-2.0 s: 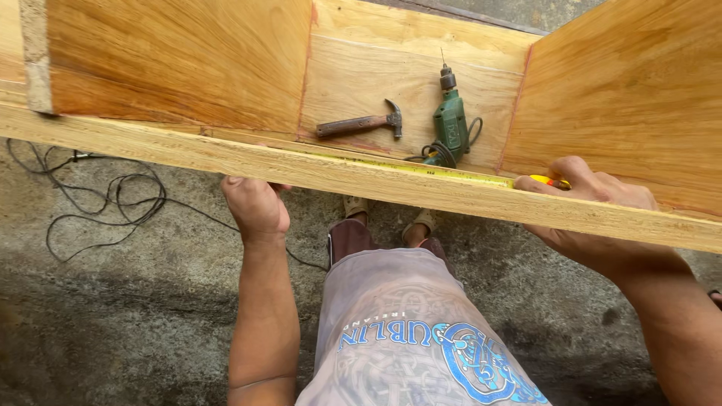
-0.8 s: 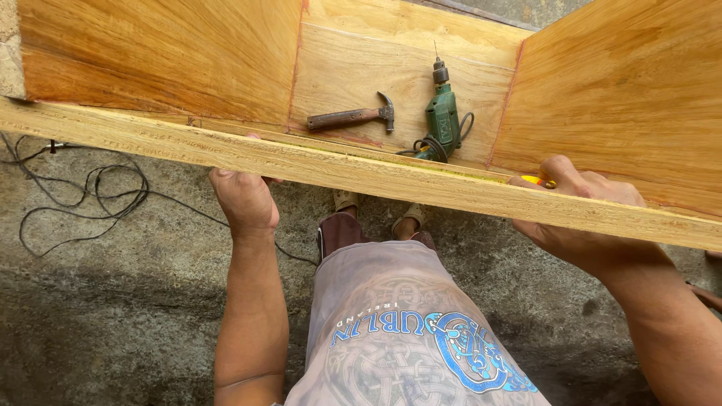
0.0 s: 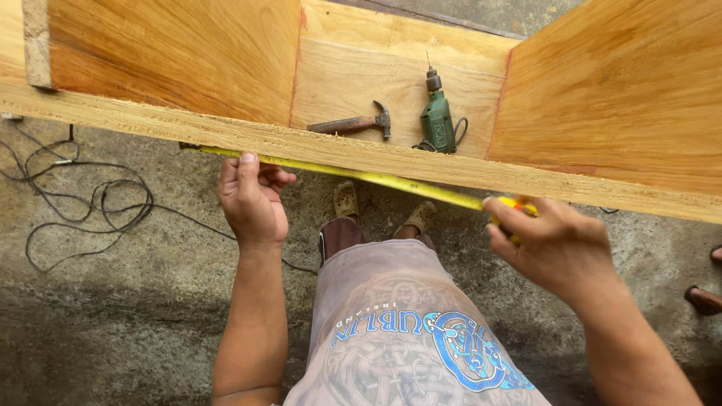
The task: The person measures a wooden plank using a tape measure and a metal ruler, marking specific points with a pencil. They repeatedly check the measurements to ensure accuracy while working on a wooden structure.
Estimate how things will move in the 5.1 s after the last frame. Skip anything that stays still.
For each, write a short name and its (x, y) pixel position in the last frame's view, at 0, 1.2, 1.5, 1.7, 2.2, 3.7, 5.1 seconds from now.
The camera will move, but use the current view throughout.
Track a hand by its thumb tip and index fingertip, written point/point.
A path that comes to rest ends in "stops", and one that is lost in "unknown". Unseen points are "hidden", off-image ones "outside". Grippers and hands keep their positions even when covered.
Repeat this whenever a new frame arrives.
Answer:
yellow tape measure: (514, 211) (471, 268) (493, 231) (501, 237) (471, 235) (558, 220) (454, 223)
left hand: (247, 153)/(258, 159) (486, 235)/(476, 235) (516, 202)/(500, 194) (530, 208)/(520, 191) (506, 207)/(498, 189) (498, 189)/(494, 185) (464, 222)/(455, 221)
right hand: (493, 227)/(493, 206) (717, 251)/(685, 256) (688, 249)/(683, 249) (669, 251)/(682, 243) (655, 244)/(690, 229) (535, 209)/(537, 199) (575, 270)/(566, 272)

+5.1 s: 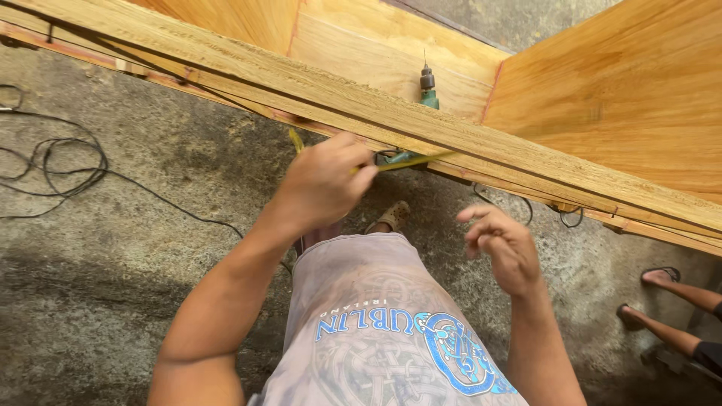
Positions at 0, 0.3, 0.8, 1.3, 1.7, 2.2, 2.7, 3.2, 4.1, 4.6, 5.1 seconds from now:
yellow tape measure: (357, 169) (374, 254) (453, 268) (553, 215) (543, 214) (543, 195) (541, 186) (540, 178) (542, 183) (552, 181) (543, 183)
left hand: (365, 168)/(359, 168) (377, 219)/(379, 222) (363, 183)/(365, 182) (235, 105)/(241, 117) (213, 104)/(220, 110) (193, 91)/(205, 96) (185, 91)/(185, 75) (184, 102)/(179, 93) (197, 88)/(183, 107) (205, 99)/(185, 95) (199, 96)/(182, 114)
right hand: (475, 229)/(466, 231) (394, 273)/(397, 216) (444, 281)/(429, 249) (532, 219)/(543, 198) (525, 224)/(537, 197) (522, 197)/(526, 180) (538, 189)/(543, 183) (537, 184)/(543, 199) (536, 186)/(538, 200) (546, 204)/(549, 199) (532, 229)/(542, 193)

